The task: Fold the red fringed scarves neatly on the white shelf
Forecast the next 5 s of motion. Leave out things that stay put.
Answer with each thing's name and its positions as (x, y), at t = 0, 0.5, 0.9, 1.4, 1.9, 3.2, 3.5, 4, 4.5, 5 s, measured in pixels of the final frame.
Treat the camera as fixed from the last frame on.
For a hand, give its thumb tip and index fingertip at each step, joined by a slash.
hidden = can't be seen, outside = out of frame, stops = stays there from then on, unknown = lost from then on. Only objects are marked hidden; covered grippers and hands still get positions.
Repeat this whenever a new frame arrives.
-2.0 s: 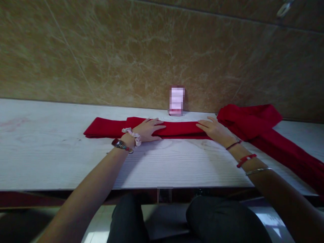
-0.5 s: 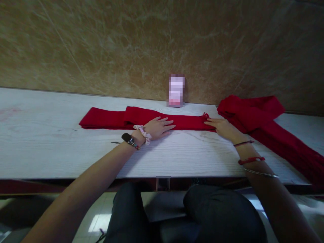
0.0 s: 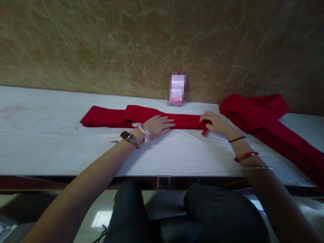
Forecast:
left hand: (169, 129)/(175, 126) (166, 127)/(171, 124) (166, 128)/(171, 124) (166, 129)/(171, 124) (165, 129)/(171, 124) (161, 121)/(164, 121) (163, 121)/(164, 122) (162, 122)/(166, 124) (161, 125)/(169, 125) (159, 128)/(170, 126)
right hand: (210, 124)/(200, 123) (216, 122)/(210, 123) (221, 123)/(217, 126) (208, 116)/(206, 115) (205, 119)/(201, 115) (188, 124)/(183, 122) (189, 123)/(186, 123) (190, 123)/(188, 126) (193, 124)/(190, 126) (204, 123)/(201, 126)

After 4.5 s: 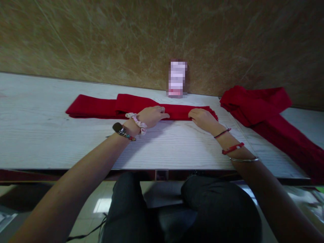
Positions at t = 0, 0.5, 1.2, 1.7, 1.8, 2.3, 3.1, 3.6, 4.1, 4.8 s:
red fringed scarf: (136, 105) (136, 104) (137, 104) (138, 106) (138, 105) (137, 106) (138, 106) (138, 106) (149, 106) (159, 111)
left hand: (159, 117)/(168, 117) (157, 121)/(168, 118) (161, 127)/(168, 119) (163, 125)/(168, 119) (164, 123)/(168, 118) (168, 124)/(168, 115) (167, 126)/(170, 117) (167, 125)/(171, 117) (170, 128)/(173, 120) (138, 101)/(138, 97)
right hand: (192, 117)/(189, 119) (204, 116)/(200, 119) (186, 124)/(182, 114) (176, 114)/(174, 107) (181, 113)/(178, 107) (178, 115)/(175, 108) (187, 111)/(187, 104) (179, 116)/(176, 108) (190, 118)/(186, 112) (180, 121)/(175, 113)

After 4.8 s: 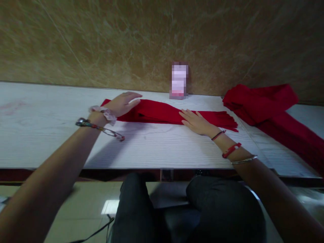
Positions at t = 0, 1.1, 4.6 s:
red fringed scarf: (163, 113) (168, 121) (128, 125)
left hand: (143, 104)/(143, 100) (116, 122)/(122, 115) (16, 125)/outside
right hand: (183, 122)/(178, 114) (193, 131)/(188, 121) (146, 135)/(143, 123)

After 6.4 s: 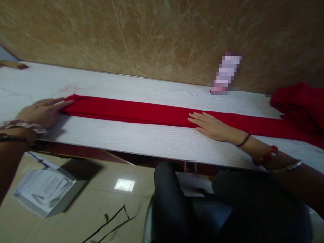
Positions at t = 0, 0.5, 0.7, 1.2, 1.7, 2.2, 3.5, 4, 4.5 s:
red fringed scarf: (165, 115) (164, 114) (165, 114) (166, 115) (165, 114) (169, 115) (177, 115) (165, 114) (162, 112)
right hand: (195, 129)/(186, 120) (184, 129)/(176, 118) (185, 126)/(176, 119) (186, 124)/(177, 118) (192, 123)/(178, 120) (186, 128)/(176, 122) (273, 124)/(268, 117) (245, 122)/(241, 114) (270, 122)/(263, 118)

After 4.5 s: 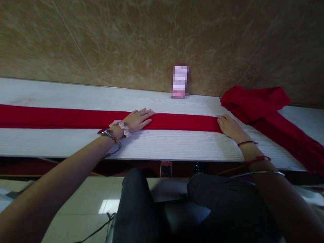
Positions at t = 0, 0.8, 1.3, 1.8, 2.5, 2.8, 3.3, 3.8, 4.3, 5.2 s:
left hand: (150, 120)/(153, 113) (154, 127)/(160, 123) (151, 124)/(156, 122) (154, 128)/(159, 123) (153, 126)/(157, 124) (152, 125)/(155, 124) (152, 129)/(153, 129) stops
right hand: (219, 120)/(216, 117) (182, 128)/(177, 125) (182, 124)/(178, 124) (183, 130)/(177, 127) (176, 128)/(172, 124) (167, 126)/(165, 128) (167, 128)/(163, 128) (167, 129)/(164, 128) (172, 130)/(165, 128) (173, 128)/(168, 128)

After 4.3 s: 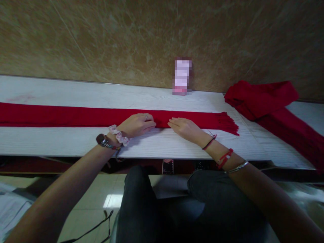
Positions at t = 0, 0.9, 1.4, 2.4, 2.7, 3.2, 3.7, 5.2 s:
red fringed scarf: (119, 117) (120, 117) (123, 117) (124, 118) (123, 118) (121, 118) (115, 118) (132, 111)
left hand: (155, 126)/(154, 126) (156, 125)/(155, 126) (155, 128)/(156, 128) (157, 132)/(164, 124) unknown
right hand: (174, 127)/(167, 125) (175, 126)/(169, 126) (177, 129)/(169, 126) (182, 121)/(179, 112) (215, 117)/(213, 112) (172, 123)/(169, 114) (197, 117)/(197, 114) (191, 117)/(186, 114)

